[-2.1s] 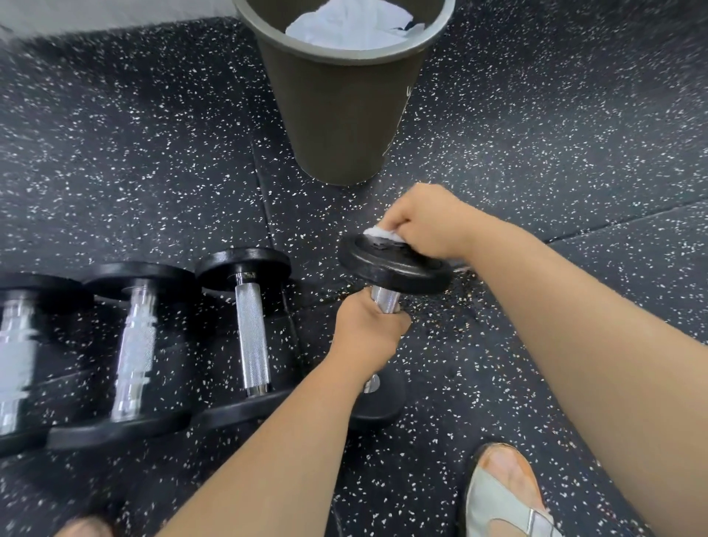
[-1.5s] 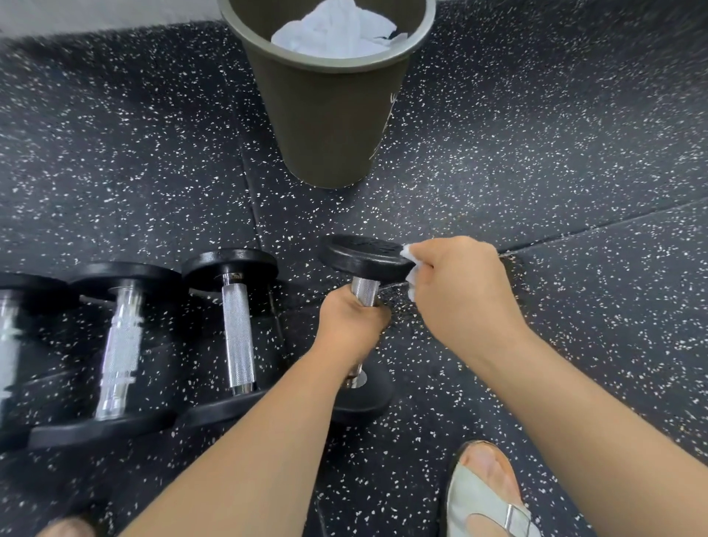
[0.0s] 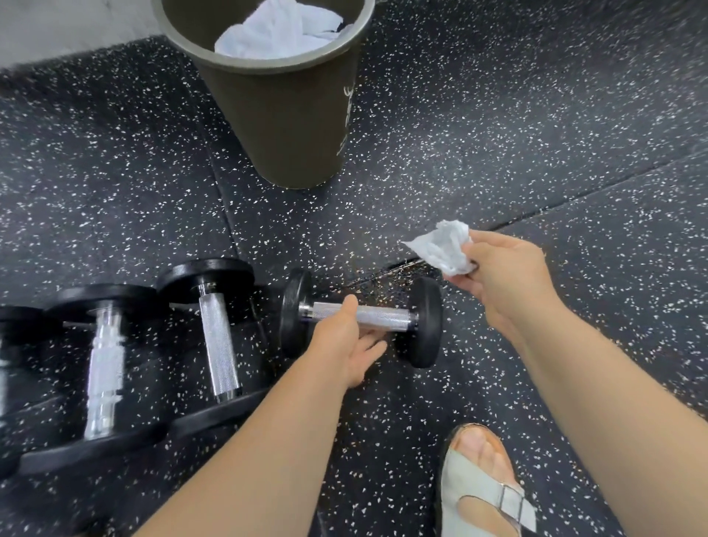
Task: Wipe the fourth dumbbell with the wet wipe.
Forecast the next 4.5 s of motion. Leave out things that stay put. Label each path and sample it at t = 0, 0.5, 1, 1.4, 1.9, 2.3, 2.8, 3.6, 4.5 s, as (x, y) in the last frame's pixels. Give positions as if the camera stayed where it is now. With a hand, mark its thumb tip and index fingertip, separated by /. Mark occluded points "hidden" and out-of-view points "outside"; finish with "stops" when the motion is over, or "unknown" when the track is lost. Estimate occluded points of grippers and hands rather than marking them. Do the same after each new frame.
small black dumbbell with chrome handle: (361, 318) (359, 317) (385, 304) (351, 325) (336, 328) (339, 312) (341, 312) (340, 314) (346, 316)
white wet wipe: (444, 247) (469, 259) (503, 259) (461, 280) (397, 298) (371, 247) (359, 225) (389, 251) (383, 235)
left hand: (359, 297)/(367, 314) (372, 327)/(378, 297) (421, 301)/(396, 303) (371, 312)/(361, 323) (352, 302)/(340, 301) (357, 293)/(348, 270) (359, 295)/(346, 275) (373, 293)/(354, 275) (373, 307)/(360, 299)
right hand: (463, 248)/(457, 235) (485, 257)/(483, 249) (520, 256)/(515, 247) (476, 273)/(466, 267) (410, 284)/(406, 279) (368, 238)/(347, 235) (359, 242)/(342, 234) (378, 254)/(363, 241) (377, 252)/(361, 245)

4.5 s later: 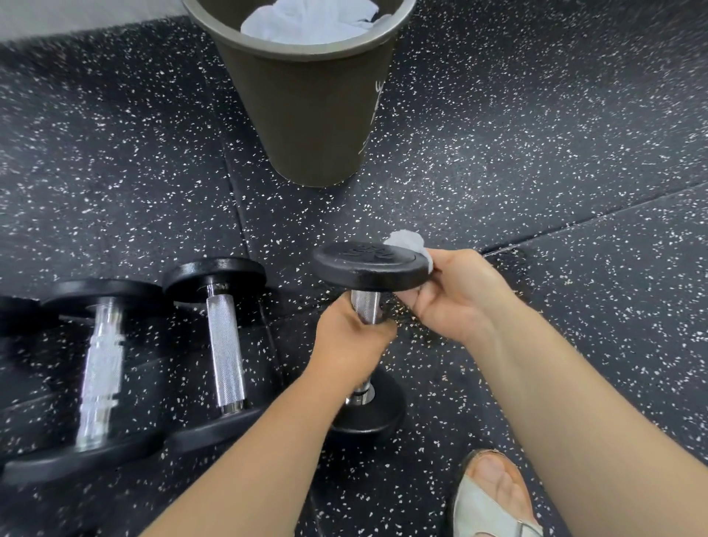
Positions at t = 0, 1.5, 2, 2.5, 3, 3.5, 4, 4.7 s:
white wet wipe: (409, 245) (422, 279) (408, 257) (433, 280) (411, 255) (440, 285) (482, 265) (426, 261)
left hand: (393, 320)/(380, 311) (392, 315)/(383, 309) (390, 303)/(385, 287) (393, 335)/(379, 332) (401, 312)/(389, 309) (400, 312)/(385, 312) (391, 306)/(378, 312) (389, 313)/(374, 316)
right hand: (404, 263)/(384, 253) (412, 282)/(398, 264) (403, 266)/(380, 253) (423, 277)/(398, 266) (402, 260)/(374, 253) (443, 283)/(406, 268) (490, 267)/(481, 247) (420, 275)/(410, 256)

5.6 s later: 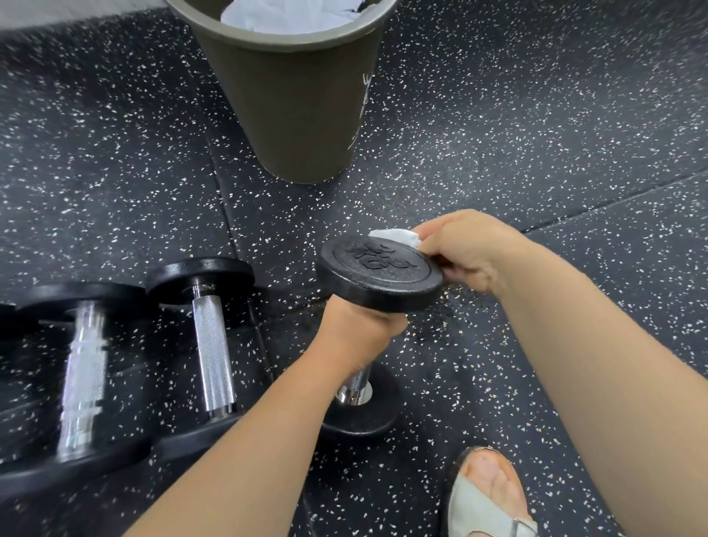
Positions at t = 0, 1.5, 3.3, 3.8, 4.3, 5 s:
small black dumbbell with chrome handle: (366, 330) (352, 321) (379, 331) (393, 340) (388, 340) (370, 327)
white wet wipe: (396, 237) (368, 228) (333, 258) (345, 282) (404, 243) (451, 296)
left hand: (400, 317)/(396, 325) (376, 293)/(376, 301) (412, 313)/(391, 321) (421, 322)/(412, 323) (431, 327)/(410, 331) (400, 303)/(396, 309)
right hand: (424, 259)/(401, 256) (392, 252)/(369, 241) (341, 246)/(346, 254) (338, 282)/(362, 287) (379, 251)/(392, 258) (424, 295)/(442, 299)

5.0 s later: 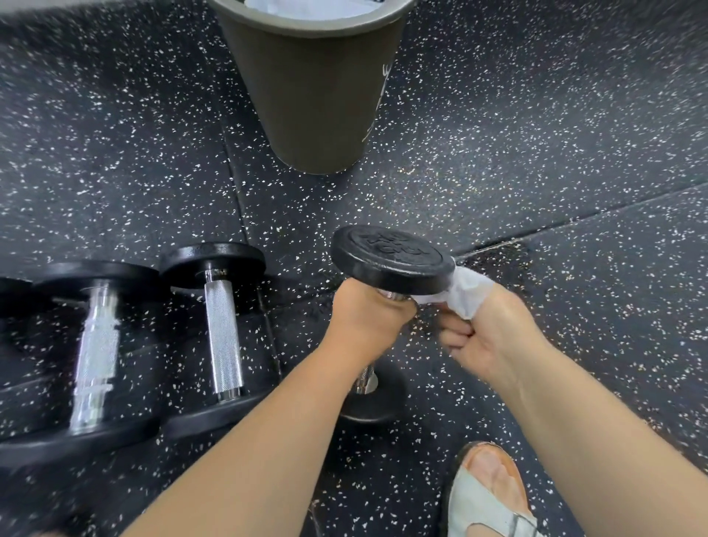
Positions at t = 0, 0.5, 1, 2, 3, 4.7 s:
small black dumbbell with chrome handle: (379, 318) (370, 314) (369, 313) (361, 323) (362, 330) (356, 324)
white wet wipe: (462, 290) (431, 246) (424, 230) (375, 238) (305, 256) (291, 265)
left hand: (411, 295)/(407, 301) (392, 295)/(394, 311) (393, 294)/(386, 302) (388, 302)/(384, 302) (415, 275)/(391, 253) (391, 296)/(380, 290)
right hand: (434, 288)/(454, 293) (438, 248)/(427, 257) (439, 216)/(438, 246) (411, 243)/(385, 245) (313, 263)/(318, 279) (280, 234)/(281, 292)

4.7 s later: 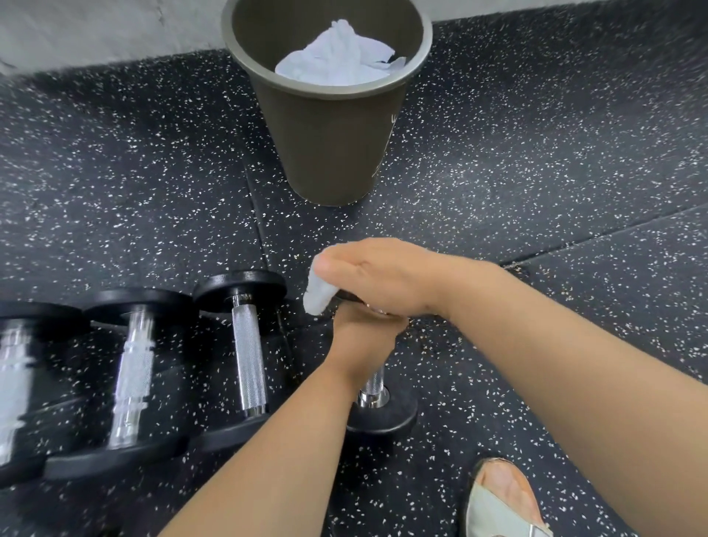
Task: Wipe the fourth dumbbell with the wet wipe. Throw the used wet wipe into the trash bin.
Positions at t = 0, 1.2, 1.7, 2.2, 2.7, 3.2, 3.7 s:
small black dumbbell with chrome handle: (373, 343) (373, 341) (377, 329) (371, 328) (366, 330) stops
white wet wipe: (320, 290) (359, 255) (418, 310) (377, 317) (374, 318) (391, 294) outside
left hand: (404, 317)/(394, 311) (397, 325)/(384, 326) (411, 319)/(390, 295) (388, 337)/(382, 306) (372, 332)/(375, 328) (380, 301)/(402, 274) outside
right hand: (312, 263)/(309, 314) (399, 252)/(366, 268) (423, 316)/(410, 304) (382, 329)/(362, 333) (380, 325)/(380, 330) (411, 301)/(395, 310) outside

